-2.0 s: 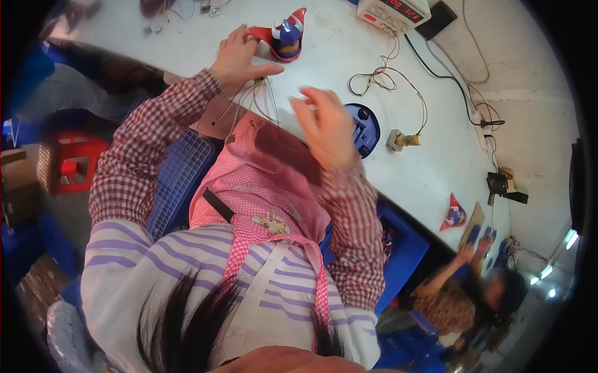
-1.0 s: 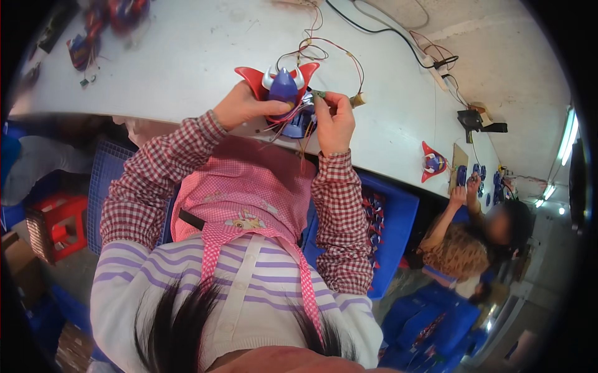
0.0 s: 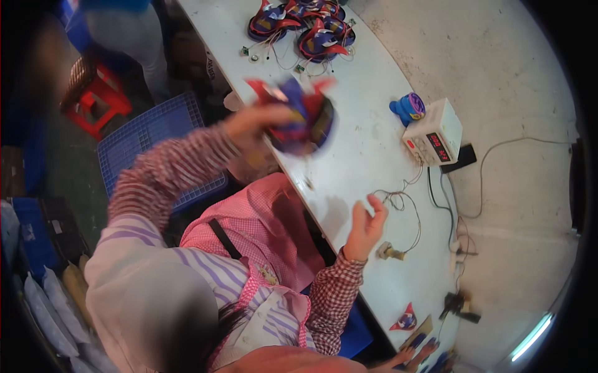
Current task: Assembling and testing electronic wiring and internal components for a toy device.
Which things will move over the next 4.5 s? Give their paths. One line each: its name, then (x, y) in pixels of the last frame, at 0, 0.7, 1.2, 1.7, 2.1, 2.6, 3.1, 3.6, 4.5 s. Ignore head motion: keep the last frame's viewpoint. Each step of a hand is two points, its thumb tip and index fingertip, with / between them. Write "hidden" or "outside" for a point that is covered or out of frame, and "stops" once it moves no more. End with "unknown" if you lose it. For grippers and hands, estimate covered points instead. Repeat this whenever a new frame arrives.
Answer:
left hand: (287, 115)/(300, 102) (440, 83)/(426, 81) (236, 92)/(240, 89) (322, 309)/(319, 307) (318, 309)/(315, 306) (309, 314)/(312, 305) (314, 319)/(313, 309) (308, 315)/(307, 303) (308, 315)/(308, 302)
right hand: (360, 205)/(368, 198) (319, 196)/(329, 193) (318, 192)/(326, 195) (315, 283)/(315, 282) (300, 278)/(298, 277) (306, 280)/(305, 281) (302, 291)/(304, 293) (299, 284)/(304, 283) (296, 284)/(307, 287)

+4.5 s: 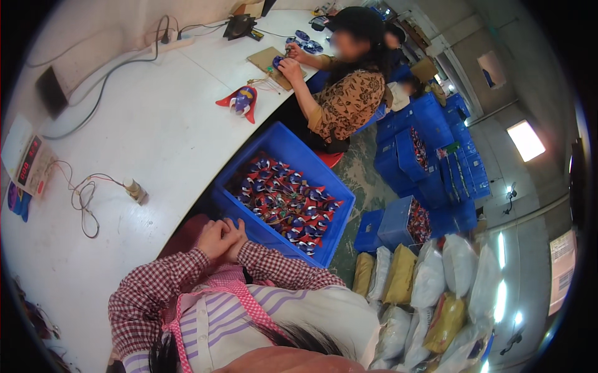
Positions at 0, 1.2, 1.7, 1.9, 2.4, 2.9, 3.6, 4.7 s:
purple horned toy head with red collar: (241, 102) (241, 102) (241, 102) (241, 102) (241, 102) (238, 121) (232, 179) (218, 197)
round blue toy base: (278, 62) (278, 62) (278, 62) (278, 62) (278, 62) (278, 62) (278, 62) (199, 109)
wire harness with circuit boards and speaker: hidden hidden hidden hidden hidden (205, 128) (205, 128) (196, 162)
left hand: (239, 238)/(226, 238) (244, 246)/(231, 246) (245, 250)/(232, 246) (244, 246)/(229, 238) (247, 238)/(241, 228) (234, 247)/(231, 242) (225, 191)/(229, 146) (234, 222)/(209, 183)
right hand: (215, 244)/(215, 229) (218, 245)/(217, 234) (218, 246)/(220, 235) (214, 238)/(216, 226) (223, 230)/(226, 218) (243, 133)/(256, 117) (233, 190)/(223, 160) (207, 100)/(211, 97)

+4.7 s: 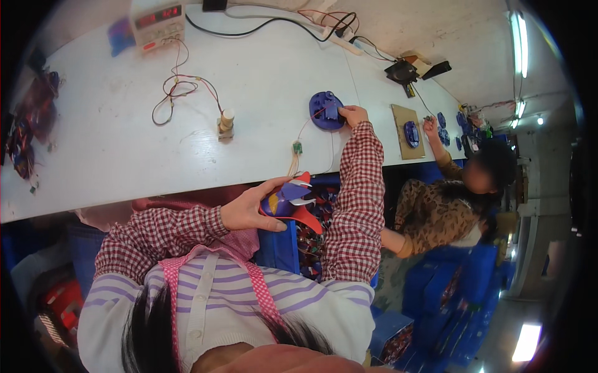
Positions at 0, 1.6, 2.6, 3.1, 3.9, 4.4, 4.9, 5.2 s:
purple horned toy head with red collar: (288, 200) (91, 21) (88, 67) stops
round blue toy base: (326, 110) (292, 111) (270, 111) (258, 109) (260, 104) stops
wired battery test plug: (226, 125) (226, 125) (284, 95) (277, 102) (267, 97) (272, 96) stops
wire harness with circuit boards and speaker: (296, 157) (94, 169) (94, 145) (94, 145) (94, 145) (120, 160) (123, 168) (127, 171)
left hand: (281, 230)/(290, 181) (104, 47)/(73, 17) (235, 90)/(233, 77) (227, 93)/(226, 80) (200, 84)/(195, 68) (132, 221)/(119, 200) (142, 221)/(143, 202) (136, 226)/(143, 213)
right hand: (339, 110)/(344, 110) (257, 87)/(262, 58) (285, 91)/(295, 77) (267, 105)/(277, 89) (253, 106)/(262, 89) (199, 230)/(187, 208) (160, 222)/(145, 193) (167, 219)/(151, 193)

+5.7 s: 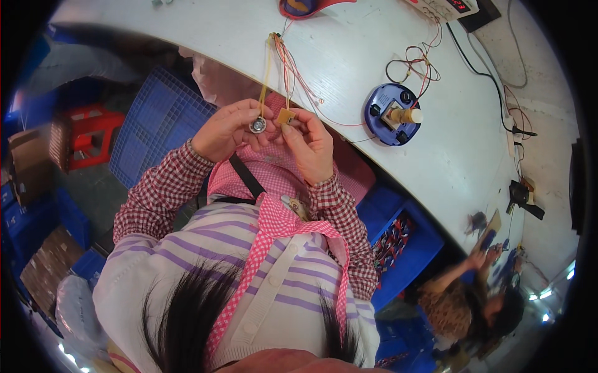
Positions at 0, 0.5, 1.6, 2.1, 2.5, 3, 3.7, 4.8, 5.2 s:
wire harness with circuit boards and speaker: (278, 78) (277, 78) (291, 75) (293, 72) (292, 73) (285, 77) (291, 76) (305, 76) (303, 76)
left hand: (261, 112)/(270, 113) (273, 117)/(276, 119) (262, 37)/(278, 23) (271, 39)/(284, 30) (266, 120)/(277, 100) (269, 121)/(280, 114) (276, 116)/(284, 113) (289, 113)/(291, 117) (289, 114)/(293, 119)
right hand: (285, 132)/(285, 112) (287, 127)/(292, 106) (322, 109)/(308, 107) (326, 106)/(311, 105) (299, 121)/(301, 109) (292, 138)/(295, 128) (290, 127)/(285, 128) (300, 128)/(303, 119) (301, 127)/(303, 118)

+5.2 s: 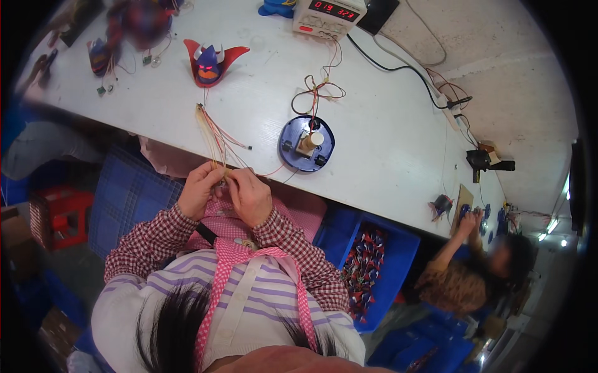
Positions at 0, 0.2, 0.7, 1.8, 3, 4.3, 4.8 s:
purple horned toy head with red collar: (209, 63) (209, 63) (209, 63) (209, 63) (209, 63) (311, 121) (338, 142)
round blue toy base: (306, 144) (306, 144) (306, 144) (308, 146) (310, 152) (310, 152) (326, 152)
wired battery test plug: (310, 143) (310, 143) (310, 143) (310, 143) (371, 144) stops
wire harness with circuit boards and speaker: (215, 138) (215, 138) (216, 138) (196, 139) (196, 139) (290, 173) (291, 199)
left hand: (220, 171)/(225, 174) (221, 171)/(227, 174) (224, 172)/(229, 173) (265, 182)/(258, 133) (206, 116)/(186, 91) (309, 136)/(311, 109) (328, 159)/(315, 130)
right hand: (231, 180)/(230, 172) (232, 180)/(230, 172) (235, 182)/(234, 174) (308, 171)/(334, 141) (384, 133)/(391, 131) (339, 134)/(340, 131) (341, 139)/(357, 129)

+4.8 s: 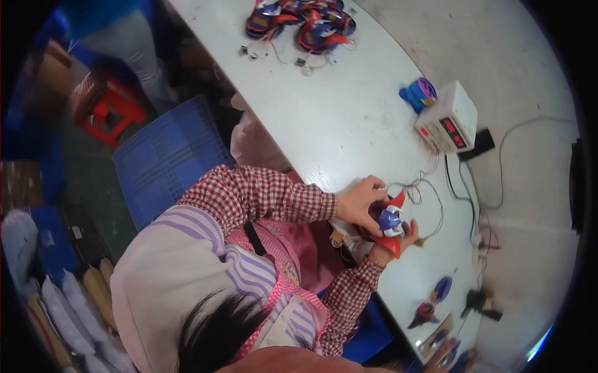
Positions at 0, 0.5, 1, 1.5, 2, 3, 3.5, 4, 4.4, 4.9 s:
purple horned toy head with red collar: (391, 222) (255, 77) outside outside outside hidden hidden hidden hidden hidden
round blue toy base: (378, 224) (267, 99) (236, 10) outside outside hidden hidden hidden hidden hidden
wire harness with circuit boards and speaker: (342, 242) (240, 133) (241, 29) hidden hidden hidden hidden hidden hidden hidden
purple horned toy head with red collar: (424, 314) (424, 314) (424, 314) (424, 314) (424, 314) (424, 314) (427, 313) (406, 308) (401, 286) (394, 293)
round blue toy base: (442, 288) (442, 288) (442, 288) (442, 288) (442, 288) (442, 288) (442, 288) (435, 297) (431, 294) (414, 285)
left hand: (377, 230)/(381, 203) (256, 97)/(263, 72) outside outside/(229, 2) (347, 224)/(360, 193) (400, 210)/(409, 199) (377, 280)/(388, 278) (396, 311)/(408, 295) (411, 292)/(407, 283) (402, 289)/(400, 290)
right hand: (392, 221)/(407, 220) (340, 155)/(354, 143) (326, 165)/(338, 155) (324, 163)/(336, 154) (328, 183)/(342, 170) (396, 312)/(410, 320) (420, 311)/(426, 326) (394, 310)/(409, 314) (407, 318)/(412, 319) (430, 286)/(435, 282)

